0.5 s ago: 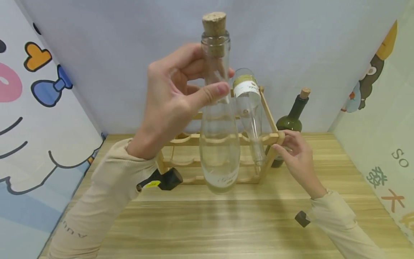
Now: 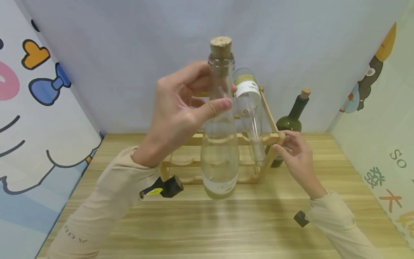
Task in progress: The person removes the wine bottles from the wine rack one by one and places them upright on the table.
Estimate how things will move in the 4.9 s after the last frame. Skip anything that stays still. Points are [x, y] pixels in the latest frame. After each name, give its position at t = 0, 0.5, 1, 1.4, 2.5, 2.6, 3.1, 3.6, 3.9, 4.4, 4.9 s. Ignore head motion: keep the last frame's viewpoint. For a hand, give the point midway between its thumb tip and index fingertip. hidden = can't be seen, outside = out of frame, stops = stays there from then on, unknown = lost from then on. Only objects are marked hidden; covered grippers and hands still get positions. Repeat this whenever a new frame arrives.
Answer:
clear teardrop glass bottle with cork: [220, 132] [220, 142] [221, 152] [220, 162] [220, 177] [220, 177] [219, 179] stops
left hand: [225, 91] [226, 102] [229, 116] [228, 130] [227, 147] [227, 148] [225, 150] [225, 153] [227, 156] [225, 155] [209, 145]

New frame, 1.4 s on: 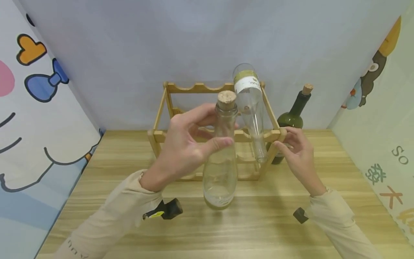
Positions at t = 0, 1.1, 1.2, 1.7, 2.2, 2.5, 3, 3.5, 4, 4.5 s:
clear teardrop glass bottle with cork: [221, 160] [220, 175] [220, 175] [219, 177] stops
left hand: [229, 127] [228, 145] [228, 146] [226, 148] [226, 150] [228, 154] [225, 153] [210, 143] [190, 136] [171, 130]
right hand: [271, 136] [271, 135] [271, 135] [271, 135] [271, 136] [272, 136] [272, 136] [278, 141] [284, 142] [281, 148]

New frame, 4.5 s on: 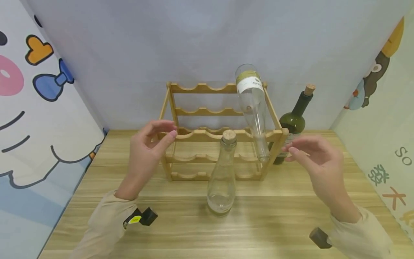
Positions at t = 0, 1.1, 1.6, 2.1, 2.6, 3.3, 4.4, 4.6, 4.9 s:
clear teardrop glass bottle with cork: [223, 178] [223, 178] [223, 178] [223, 178] [222, 177] [222, 177] [242, 188] [249, 191] [267, 193]
left hand: [174, 129] [159, 130] stops
right hand: [283, 147] [255, 153] [234, 153] [216, 162] [214, 162] [215, 161] [233, 169] [243, 171] [261, 174]

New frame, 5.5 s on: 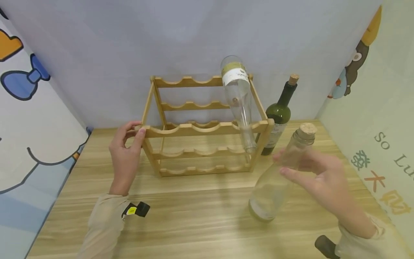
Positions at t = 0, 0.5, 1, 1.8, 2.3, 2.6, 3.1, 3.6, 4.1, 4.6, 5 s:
clear teardrop glass bottle with cork: [277, 180] [290, 167] [299, 155] [305, 144] [309, 137] [309, 132] [309, 126] [307, 126] [304, 123] stops
right hand: [274, 163] [287, 149] [297, 138] [305, 127] [308, 118] [309, 114] [307, 106] [306, 103] stops

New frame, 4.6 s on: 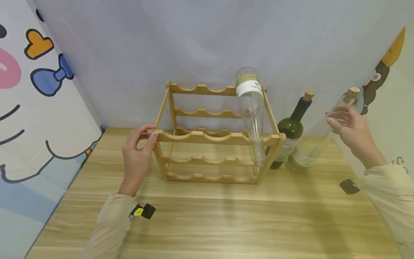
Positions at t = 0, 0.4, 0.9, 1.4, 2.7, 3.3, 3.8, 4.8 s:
left hand: [156, 130] [157, 130] [156, 130] [156, 129] [157, 130] [168, 127] [185, 126] [224, 137]
right hand: [319, 116] [320, 116] [323, 122] [324, 123] [304, 132] [284, 138] [276, 139] [270, 139]

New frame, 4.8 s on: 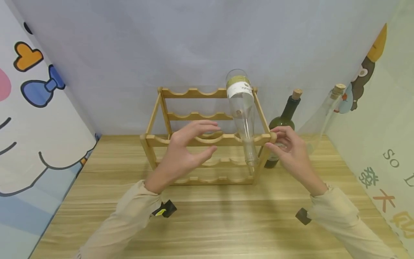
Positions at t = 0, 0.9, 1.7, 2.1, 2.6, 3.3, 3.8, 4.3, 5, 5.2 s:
left hand: [215, 138] [231, 142] [246, 146] [249, 145] [249, 144] [250, 141] [251, 139] [249, 135] [245, 125] [246, 120]

